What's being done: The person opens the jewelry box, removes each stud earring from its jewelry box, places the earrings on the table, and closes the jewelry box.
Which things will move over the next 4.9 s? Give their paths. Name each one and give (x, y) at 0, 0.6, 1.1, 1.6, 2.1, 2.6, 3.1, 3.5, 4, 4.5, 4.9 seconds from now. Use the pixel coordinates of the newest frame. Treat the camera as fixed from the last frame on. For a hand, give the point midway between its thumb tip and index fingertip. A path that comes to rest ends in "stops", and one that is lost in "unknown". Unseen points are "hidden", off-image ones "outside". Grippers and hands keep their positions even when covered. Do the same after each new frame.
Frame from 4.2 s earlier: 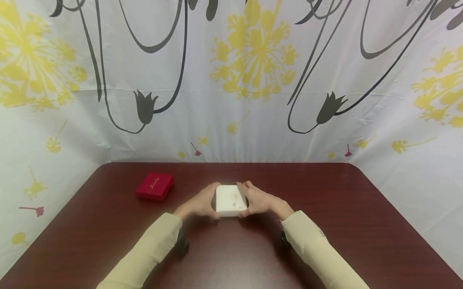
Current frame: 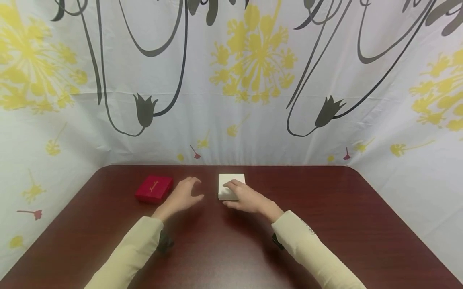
red jewelry box lid with gold lettering: (154, 187) (154, 187) (154, 187) (154, 186) (156, 186) (159, 186) (168, 191) (173, 194) (180, 198) (189, 202) (194, 206)
red jewelry box base with black insert: (155, 193) hidden hidden (156, 192) (157, 192) (160, 193) (169, 197) (174, 201) (182, 205) (190, 208) (196, 213)
left hand: (206, 190) (180, 190) (163, 186) (157, 187) (157, 192) (158, 194) (168, 199) (174, 202) (181, 205) (190, 208) (196, 211)
right hand: (228, 195) (207, 196) (200, 194) (191, 194) (182, 196) (179, 198) (183, 197) (185, 199) (192, 201) (200, 206) (205, 210)

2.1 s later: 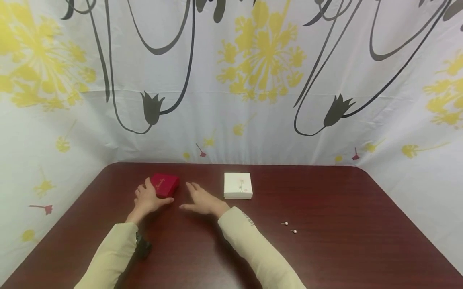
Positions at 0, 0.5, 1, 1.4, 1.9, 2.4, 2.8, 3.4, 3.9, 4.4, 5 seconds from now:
red jewelry box lid with gold lettering: (163, 184) (166, 184) (174, 189) (179, 193) (186, 197) (195, 201) (200, 205) (211, 214) (220, 220) (229, 226) (236, 229)
red jewelry box base with black insert: (163, 190) (166, 191) (175, 195) (180, 199) (188, 203) (196, 207) (202, 212) (212, 220) (221, 227) (230, 232) (236, 236)
left hand: (163, 190) (164, 191) (174, 197) (180, 200) (187, 203) (196, 206) (202, 210) (213, 217) (222, 223) (229, 228) (233, 233)
right hand: (187, 195) (185, 196) (189, 195) (191, 197) (198, 200) (206, 205) (211, 209) (221, 217) (230, 223) (238, 228) (245, 233)

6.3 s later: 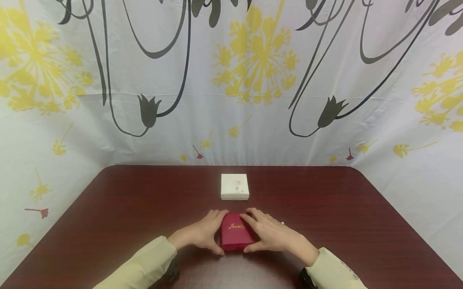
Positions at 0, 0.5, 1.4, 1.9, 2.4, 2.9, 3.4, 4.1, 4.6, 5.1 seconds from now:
right hand: (246, 233) (241, 234) (238, 233) (238, 232) (237, 232) (236, 232) (236, 231) (233, 229) stops

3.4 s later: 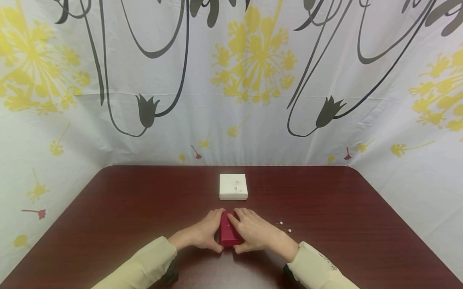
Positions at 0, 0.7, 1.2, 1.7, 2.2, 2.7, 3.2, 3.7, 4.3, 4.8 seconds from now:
right hand: (235, 231) (232, 229) (233, 229) (232, 228) (230, 228) (230, 228) (241, 229) (242, 228) (247, 230) (248, 230)

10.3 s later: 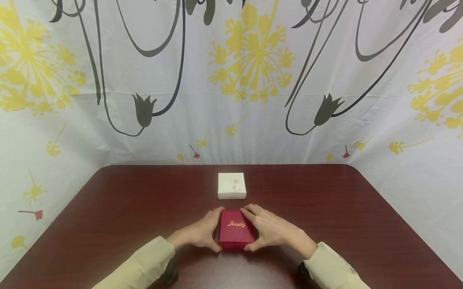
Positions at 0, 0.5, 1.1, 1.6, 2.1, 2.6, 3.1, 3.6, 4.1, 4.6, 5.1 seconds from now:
red jewelry box lid with gold lettering: (237, 226) (236, 225) (236, 225) (238, 223) (245, 214) (257, 200) (262, 192) stops
right hand: (247, 229) (247, 228) (248, 228) (248, 226) (256, 216) (267, 203) (273, 195) stops

